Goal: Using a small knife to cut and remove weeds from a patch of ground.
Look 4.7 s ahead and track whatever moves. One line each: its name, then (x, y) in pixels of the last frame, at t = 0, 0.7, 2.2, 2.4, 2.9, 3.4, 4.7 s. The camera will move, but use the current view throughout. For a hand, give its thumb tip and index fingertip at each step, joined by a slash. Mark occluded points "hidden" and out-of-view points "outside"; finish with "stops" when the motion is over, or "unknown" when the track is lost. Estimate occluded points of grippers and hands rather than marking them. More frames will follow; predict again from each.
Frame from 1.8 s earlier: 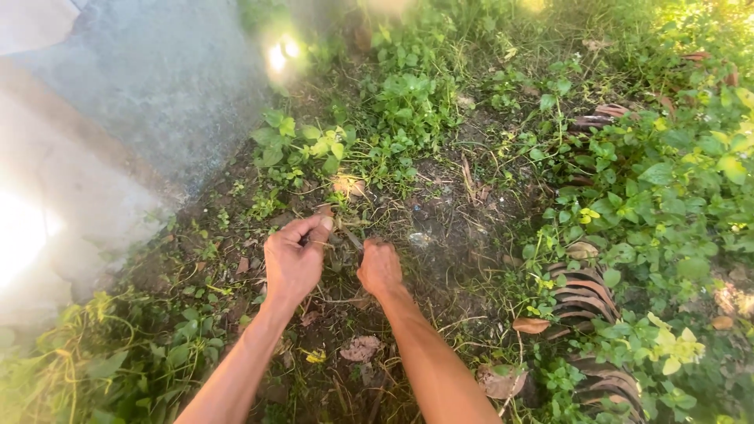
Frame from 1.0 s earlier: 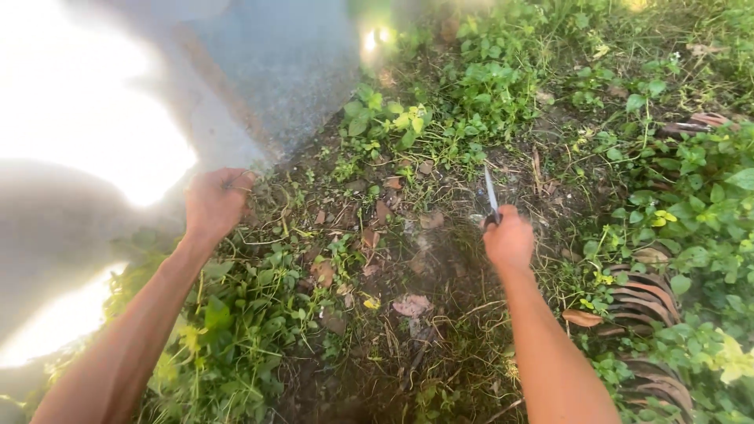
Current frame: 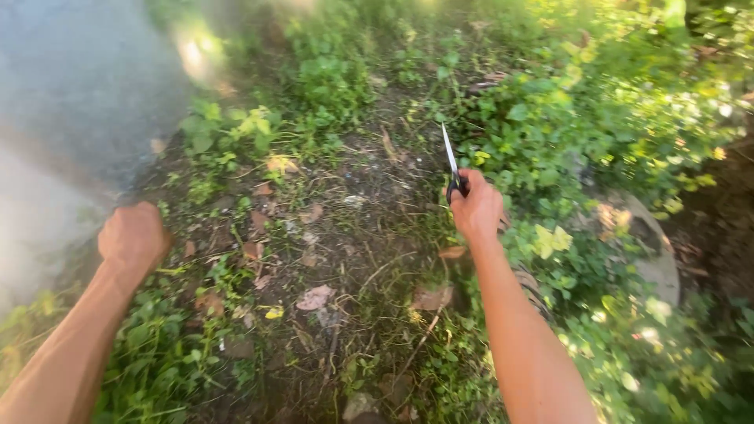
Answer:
black-handled scissors: (454, 167) (550, 166) (592, 266) (605, 302) (571, 323) (545, 322) (533, 328)
left hand: (162, 233)/(149, 229) (403, 230)/(402, 229) (491, 315)/(491, 311) (482, 300)/(484, 296) (482, 255)/(480, 254) (475, 268)/(477, 266) (489, 283)/(491, 279)
right hand: (450, 189)/(462, 175) (531, 181)/(550, 172) (577, 279)/(597, 275) (588, 310)/(605, 310) (567, 338)/(573, 327) (535, 333)/(546, 330) (525, 342)/(532, 337)

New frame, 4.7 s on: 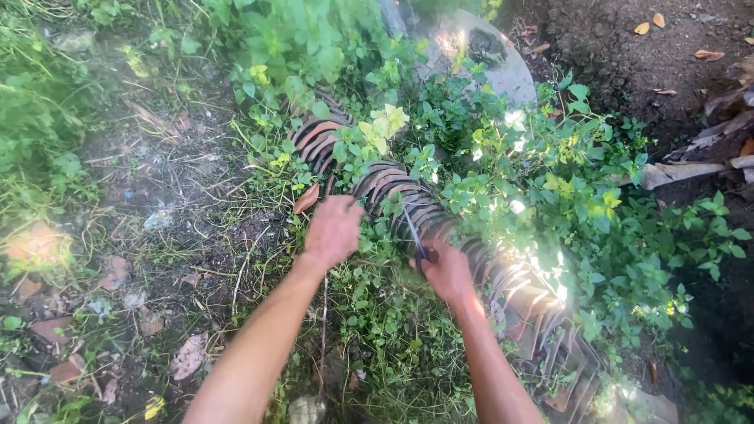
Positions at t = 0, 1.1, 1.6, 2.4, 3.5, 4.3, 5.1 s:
black-handled scissors: (416, 240) (484, 304) (467, 323) (472, 322) (486, 310) (451, 312) (467, 277)
left hand: (352, 225)/(353, 216) (451, 277)/(445, 272) (445, 265)/(445, 263) (468, 265)/(464, 260) (462, 267)/(452, 268) (454, 260)/(442, 259) (339, 227)/(334, 219)
right hand: (415, 261)/(420, 249) (490, 329)/(491, 315) (480, 350)/(480, 332) (484, 348)/(483, 326) (500, 340)/(495, 327) (472, 340)/(469, 323) (462, 303)/(471, 289)

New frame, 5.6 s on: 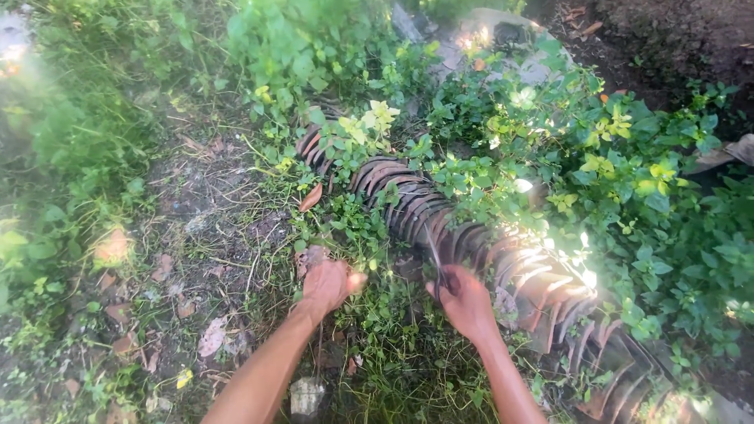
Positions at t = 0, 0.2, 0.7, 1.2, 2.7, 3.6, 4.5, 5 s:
black-handled scissors: (437, 264) (434, 267) (412, 262) (432, 284) (439, 279) (454, 313) (444, 313) (446, 299)
bunch of leafy green weeds: hidden hidden hidden hidden hidden (396, 276) (411, 282) (415, 275)
left hand: (356, 280)/(343, 279) (340, 270)/(337, 278) (350, 254)/(355, 253) (334, 259)/(351, 245) (374, 244)/(378, 243) (373, 275)/(376, 271) (397, 266)/(401, 267) (397, 268)/(398, 270)
right hand: (430, 286)/(441, 276) (433, 292)/(440, 283) (433, 288)/(429, 271) (454, 312)/(448, 289) (452, 312)/(447, 297) (469, 341)/(462, 328) (470, 341)/(463, 318) (478, 325)/(468, 309)

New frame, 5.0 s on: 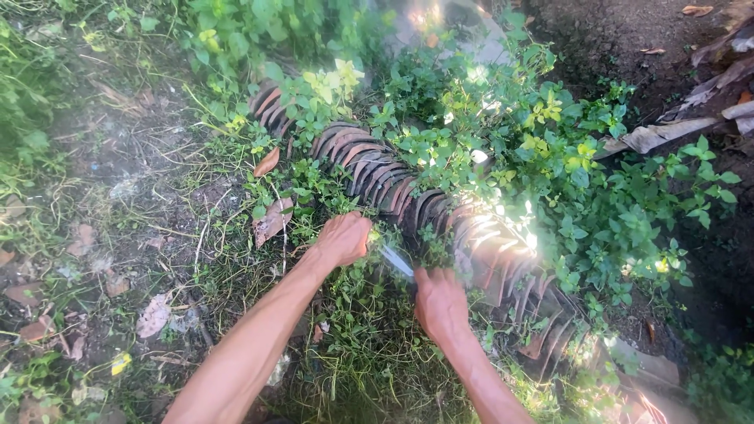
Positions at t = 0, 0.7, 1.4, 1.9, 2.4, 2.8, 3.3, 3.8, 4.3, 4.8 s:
black-handled scissors: (402, 266) (399, 260) (395, 263) (407, 245) (405, 248) (408, 243) (407, 237) (432, 235) (455, 252) (423, 270)
bunch of leafy green weeds: (370, 245) (370, 244) (365, 250) (315, 177) (86, 101) outside hidden hidden hidden hidden
small green weed sprig: hidden hidden hidden hidden hidden hidden hidden hidden (380, 248) (372, 231)
left hand: (353, 238)/(353, 240) (352, 238)/(354, 241) (355, 232)/(357, 236) (294, 156)/(294, 160) (47, 81)/(56, 93) outside (280, 420)/(271, 417) (267, 292)/(248, 281) (384, 232)/(379, 238) (363, 229)/(366, 222)
right hand: (432, 288)/(422, 274) (428, 274)/(422, 268) (423, 281)/(413, 269) (420, 271)/(417, 258) (408, 271)/(415, 255) (405, 266)/(411, 255) (409, 262)/(420, 255) (421, 258)/(434, 246) (455, 273)/(458, 266) (440, 296)/(437, 278)

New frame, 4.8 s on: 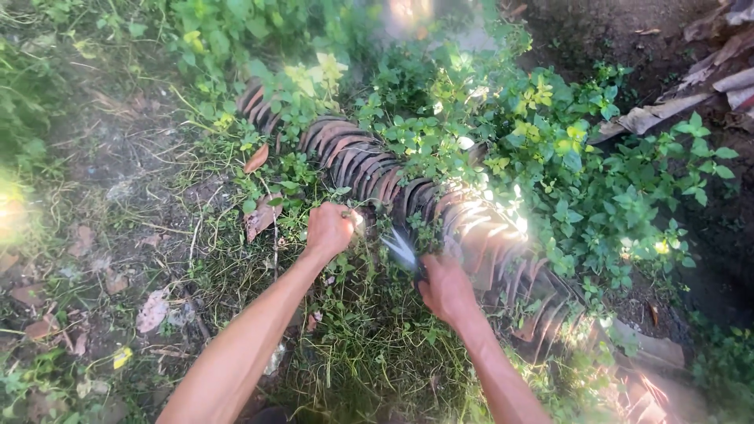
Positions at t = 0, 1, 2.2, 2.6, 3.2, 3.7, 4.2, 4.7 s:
black-handled scissors: (409, 258) (398, 240) (384, 244) (320, 234) (238, 228) (236, 228) (270, 207) (300, 226)
small green weed sprig: (358, 223) (273, 192) (260, 201) (190, 205) (178, 215) (179, 218) (7, 273) outside
broad dry brown leaf: (262, 216) hidden hidden (222, 218) (212, 216) (211, 214) (220, 210) (220, 210)
left hand: (349, 221)/(351, 214) (280, 192)/(282, 190) (259, 194)/(257, 202) (187, 200)/(193, 210) (174, 208)/(177, 217) (174, 213)/(174, 222) (17, 283)/(45, 290) outside
right hand: (426, 282)/(423, 264) (411, 266)/(404, 255) (393, 270)/(394, 254) (340, 253)/(337, 246) (266, 243)/(261, 230) (261, 257)/(256, 228) (283, 234)/(284, 215) (305, 251)/(310, 235)

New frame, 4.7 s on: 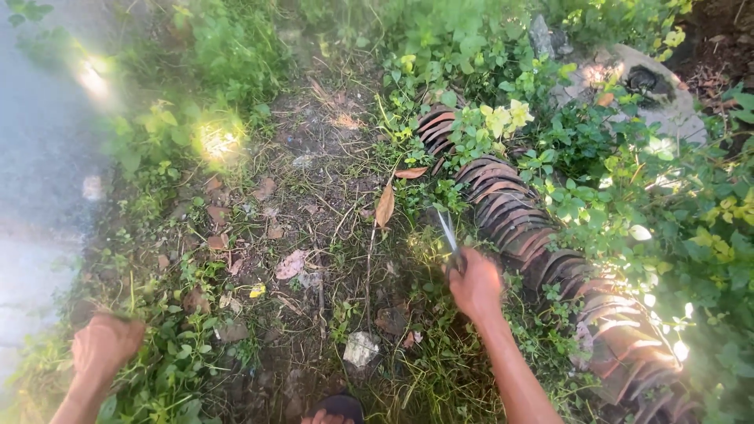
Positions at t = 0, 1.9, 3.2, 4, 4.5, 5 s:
black-handled scissors: (454, 245) (490, 280) (484, 215) (459, 183) (440, 182) (445, 182)
small clump of green weed stems: hidden hidden hidden (396, 183) (393, 171) (385, 170)
right hand: (451, 269)/(459, 257) (484, 304)/(495, 293) (482, 241)/(490, 228) (454, 203)/(465, 197) (447, 202)/(451, 187) (451, 202)/(452, 187)

